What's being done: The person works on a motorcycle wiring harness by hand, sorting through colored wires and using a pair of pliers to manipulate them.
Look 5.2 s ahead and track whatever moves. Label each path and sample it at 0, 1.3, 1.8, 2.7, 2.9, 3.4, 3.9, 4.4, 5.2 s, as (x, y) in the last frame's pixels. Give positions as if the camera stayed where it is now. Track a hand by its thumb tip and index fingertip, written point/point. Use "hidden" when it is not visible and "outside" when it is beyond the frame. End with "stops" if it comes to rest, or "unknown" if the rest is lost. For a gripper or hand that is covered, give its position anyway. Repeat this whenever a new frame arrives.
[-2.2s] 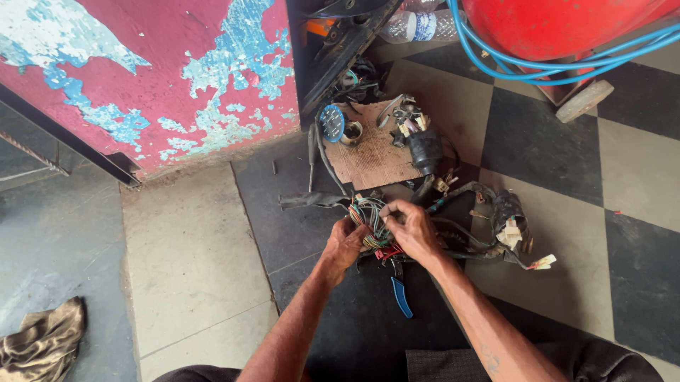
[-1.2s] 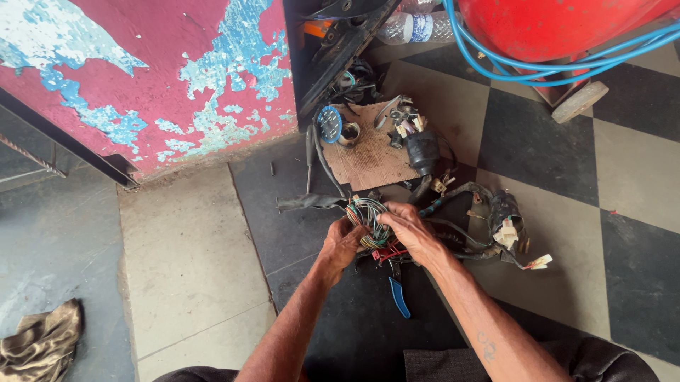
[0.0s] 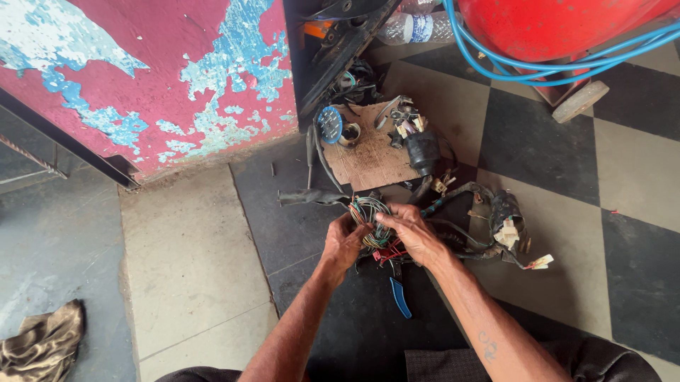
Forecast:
right hand: (376, 216)/(372, 217) (378, 209)/(371, 209) (378, 206)/(378, 214) (385, 206)/(380, 210) (391, 201)/(388, 209) (373, 227)/(377, 217) (377, 234)/(375, 225) (387, 217)/(383, 217) (395, 207)/(390, 211)

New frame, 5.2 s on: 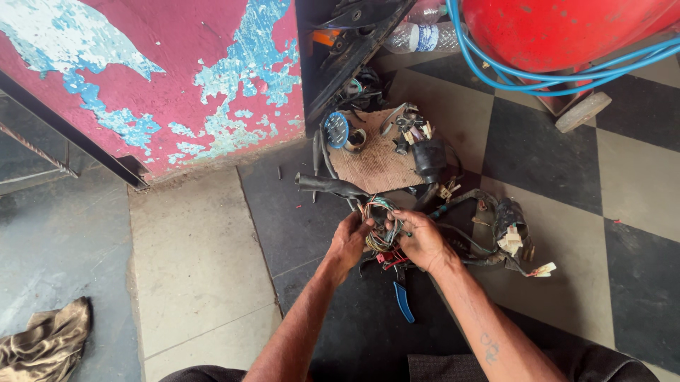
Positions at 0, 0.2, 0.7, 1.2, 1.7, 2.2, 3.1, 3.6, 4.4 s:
left hand: (371, 217)/(372, 213) (369, 218)/(372, 213) (367, 218)/(371, 213) (374, 222)/(373, 218) (369, 219)/(371, 219) (367, 220)/(369, 218) (368, 220)/(368, 224) (373, 222)/(373, 227) (370, 221)/(370, 221)
right hand: (398, 211)/(393, 215) (399, 213)/(393, 214) (391, 217)/(399, 209) (374, 234)/(373, 227) (390, 213)/(386, 220) (381, 230)/(377, 230) (389, 224)/(379, 222) (372, 222)/(372, 222) (384, 218)/(382, 212)

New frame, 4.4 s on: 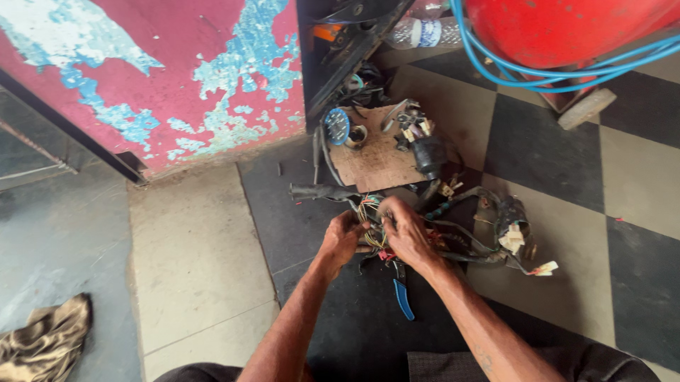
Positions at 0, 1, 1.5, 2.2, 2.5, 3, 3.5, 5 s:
right hand: (384, 218)/(382, 212) (383, 221)/(388, 213) (385, 230)/(381, 226) (387, 226)/(390, 203) (386, 223)/(380, 222) (370, 223)/(368, 219) (388, 220)/(384, 211) (386, 220)/(391, 204)

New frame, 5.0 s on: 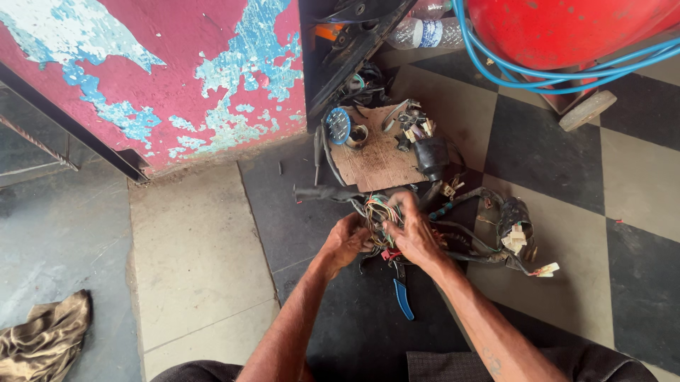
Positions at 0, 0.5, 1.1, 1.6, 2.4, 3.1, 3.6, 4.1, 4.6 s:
left hand: (367, 228)/(373, 228) (371, 228)/(372, 229) (368, 228)/(373, 228) (374, 226)/(374, 229) (369, 226)/(372, 228) (371, 227)/(371, 230) (370, 226)/(372, 227) (355, 230)/(361, 209) (370, 231)/(362, 222)
right hand: (386, 219)/(391, 203) (374, 224)/(374, 223) (389, 225)/(393, 209) (375, 222)/(378, 220) (382, 224)/(379, 221) (372, 223)/(371, 227) (370, 220)/(374, 223) (404, 241)/(408, 226) (398, 259)/(401, 243)

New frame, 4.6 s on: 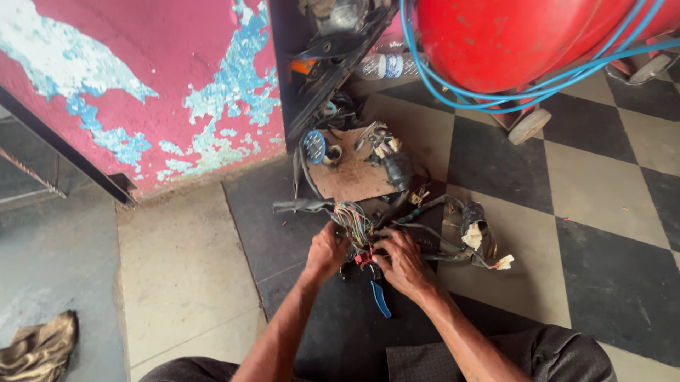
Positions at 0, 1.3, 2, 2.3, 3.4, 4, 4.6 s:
motorcycle wiring harness: (361, 231) (380, 232) (393, 207) (387, 211) (390, 217) (392, 220) (377, 230)
blue-handled pliers: (378, 293) (404, 265) (384, 217) (385, 216) (415, 221) (431, 214) (457, 191)
left hand: (349, 236)/(342, 228) (358, 254)/(366, 230) (374, 200)/(394, 222) (389, 222)/(396, 221) (384, 228)/(380, 213) (387, 220)/(385, 209) (387, 192)/(381, 192)
right hand: (375, 259)/(377, 245) (379, 284)/(387, 272) (418, 208)/(406, 207) (391, 234)/(407, 203) (422, 228)/(402, 213) (435, 218)/(419, 205) (474, 191)/(447, 182)

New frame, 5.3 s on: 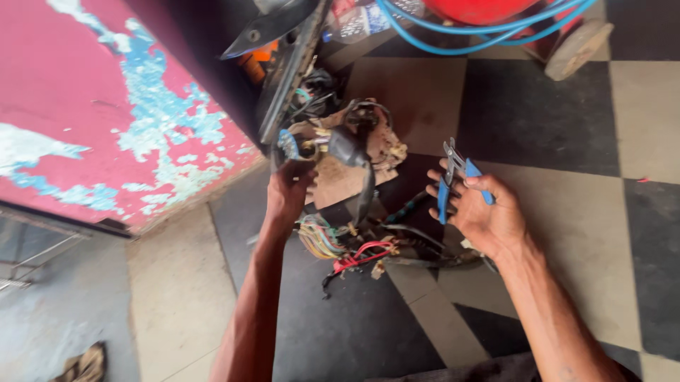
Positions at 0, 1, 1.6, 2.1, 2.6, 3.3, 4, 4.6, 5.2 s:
motorcycle wiring harness: (363, 233) (350, 240) (353, 239) (351, 240) (351, 237) (353, 236) (353, 235) (358, 230) (360, 233)
blue-handled pliers: (456, 178) (388, 219) (388, 220) (388, 220) (393, 232) (398, 226) (398, 234) (410, 233) (410, 233)
left hand: (309, 175)/(311, 166) (318, 226)/(307, 229) (302, 214)/(311, 215) (316, 220)/(316, 213) (315, 223)/(318, 225) (319, 240)/(323, 240) (322, 244)/(328, 225) (322, 230)/(333, 228) (322, 224)/(323, 222)
right hand: (471, 182)/(445, 164) (394, 246)/(382, 208) (394, 251)/(380, 210) (395, 250)/(384, 208) (391, 260)/(403, 203) (393, 253)/(409, 200) (398, 220)/(405, 198) (341, 227)/(337, 231) (334, 228)/(330, 232)

